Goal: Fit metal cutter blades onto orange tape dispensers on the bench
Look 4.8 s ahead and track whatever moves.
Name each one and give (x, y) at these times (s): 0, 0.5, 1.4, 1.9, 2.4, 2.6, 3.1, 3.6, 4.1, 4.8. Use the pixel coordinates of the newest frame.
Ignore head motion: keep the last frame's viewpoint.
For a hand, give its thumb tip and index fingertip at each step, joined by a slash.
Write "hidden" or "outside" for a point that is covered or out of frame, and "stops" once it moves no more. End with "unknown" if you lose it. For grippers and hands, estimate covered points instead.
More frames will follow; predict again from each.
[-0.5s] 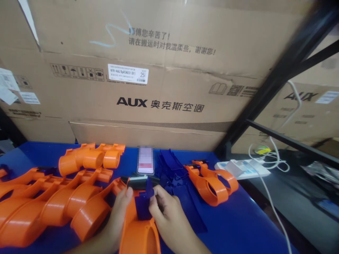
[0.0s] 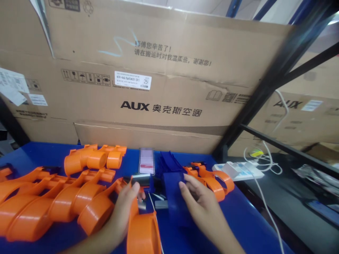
orange tape dispenser: (142, 224) (144, 234) (142, 227) (144, 230) (143, 229) (144, 229) (147, 231) (144, 231) (145, 234) (144, 234)
blue plastic guard: (176, 198) (186, 206) hidden hidden hidden hidden hidden hidden hidden hidden
left hand: (137, 181)/(145, 189) (146, 189)/(144, 202) (147, 183)/(149, 192) (147, 185)/(145, 198) (142, 179)/(141, 202) (141, 177)/(139, 201) (147, 182)/(148, 197) (145, 183)/(143, 198) (150, 190)/(150, 196) (151, 191)/(149, 194)
right hand: (180, 184)/(178, 178) (190, 190)/(190, 196) (154, 197)/(151, 183) (156, 197)/(151, 183) (154, 197)/(150, 174) (157, 197)/(150, 176) (158, 197)/(151, 183) (158, 197)/(150, 184) (161, 202)/(153, 188) (178, 172)/(176, 167)

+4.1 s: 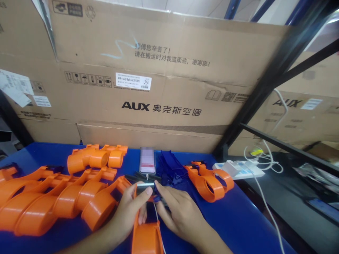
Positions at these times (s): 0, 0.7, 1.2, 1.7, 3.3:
orange tape dispenser: (146, 229) (146, 230) (145, 229) (140, 221) (140, 220)
left hand: (151, 188)/(151, 194) (152, 188)/(150, 192) (148, 182)/(149, 187) (133, 170)/(143, 186) (143, 184)/(141, 174)
right hand: (162, 199)/(154, 186) (178, 171)/(176, 166) (163, 188)/(157, 175) (166, 181)/(162, 175) (154, 179)/(153, 179)

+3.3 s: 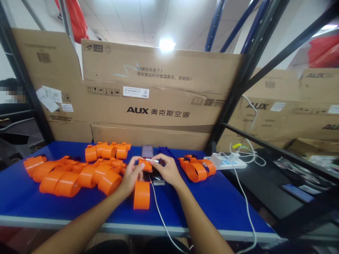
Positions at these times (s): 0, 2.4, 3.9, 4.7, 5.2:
orange tape dispenser: (142, 189) (114, 180) (114, 180) (114, 180) (111, 174)
orange tape dispenser: (123, 151) (133, 154) (142, 142) (155, 145) (164, 143)
orange tape dispenser: (34, 164) (56, 163) (133, 148) (128, 149) (128, 150)
left hand: (144, 163)/(143, 159) (65, 158)/(56, 160) (140, 142)/(136, 140) (140, 140)/(138, 144) (126, 180)/(125, 177)
right hand: (152, 160)/(152, 161) (129, 160)/(131, 151) (145, 138)/(146, 140) (162, 137)/(162, 135) (171, 134)/(170, 132)

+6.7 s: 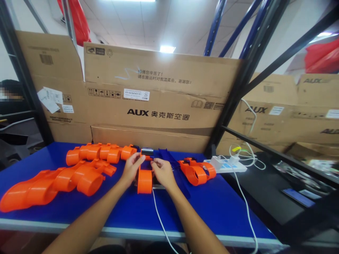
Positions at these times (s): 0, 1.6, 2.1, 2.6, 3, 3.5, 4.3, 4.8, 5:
orange tape dispenser: (145, 177) (130, 172) (142, 186) (144, 188) (143, 187) (141, 186) (144, 191) stops
blue plastic guard: (146, 164) (149, 172) (176, 182) (175, 181) (178, 183) (183, 186) stops
left hand: (145, 156)/(146, 155) (128, 149)/(134, 156) (145, 158)/(144, 163) (147, 161)/(145, 165) (146, 160)/(145, 163) (147, 160)/(146, 161) (148, 162)/(146, 164) (145, 159)/(144, 164) (147, 160)/(145, 165)
right hand: (151, 161)/(151, 167) (153, 160)/(153, 159) (179, 172)/(179, 174) (178, 172)/(181, 169) (159, 167)/(163, 162) (149, 166)/(148, 156) (153, 169)/(149, 157) stops

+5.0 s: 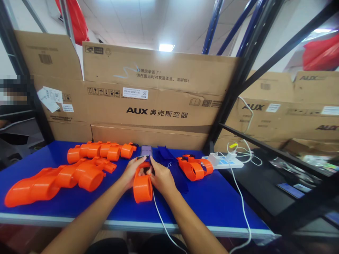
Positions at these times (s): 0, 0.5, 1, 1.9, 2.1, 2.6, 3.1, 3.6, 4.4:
orange tape dispenser: (142, 185) (142, 186) (140, 184) (137, 188) (139, 186) (139, 182) (141, 185) (141, 186) (137, 180)
left hand: (146, 157)/(145, 162) (147, 158)/(145, 162) (145, 156)/(144, 160) (147, 160)/(146, 163) (146, 158)/(143, 160) (142, 154)/(139, 157) (147, 159)/(145, 160) (146, 158)/(145, 160) (138, 151)/(137, 157)
right hand: (152, 168)/(149, 155) (152, 169)/(149, 158) (150, 168)/(149, 156) (156, 164)/(151, 162) (158, 162)/(155, 162) (157, 175)/(154, 174) (156, 166)/(152, 158) (156, 165)/(152, 158) (147, 168)/(147, 166)

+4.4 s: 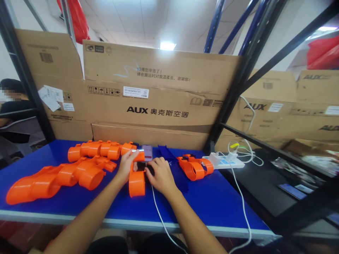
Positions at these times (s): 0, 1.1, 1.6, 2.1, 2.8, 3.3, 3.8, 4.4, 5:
orange tape dispenser: (137, 179) (125, 170) (128, 173) (135, 175) (124, 174) (111, 179) stops
orange tape dispenser: (127, 148) (127, 148) (127, 148) (127, 148) (127, 148) (127, 148) (129, 148) (134, 140) (120, 137)
left hand: (138, 151)/(137, 156) (125, 143)/(128, 151) (128, 144)/(131, 153) (135, 148)/(136, 154) (129, 170)/(130, 156) (125, 171)/(119, 166) (133, 147)/(130, 143) (138, 140)/(136, 132) (120, 131)/(118, 128)
right hand: (147, 167)/(147, 165) (157, 162)/(156, 164) (141, 185)/(142, 184) (139, 189)/(138, 165) (143, 177)/(140, 166) (150, 170)/(147, 173) (153, 167)/(150, 172) (156, 163)/(153, 169) (155, 164)/(153, 170)

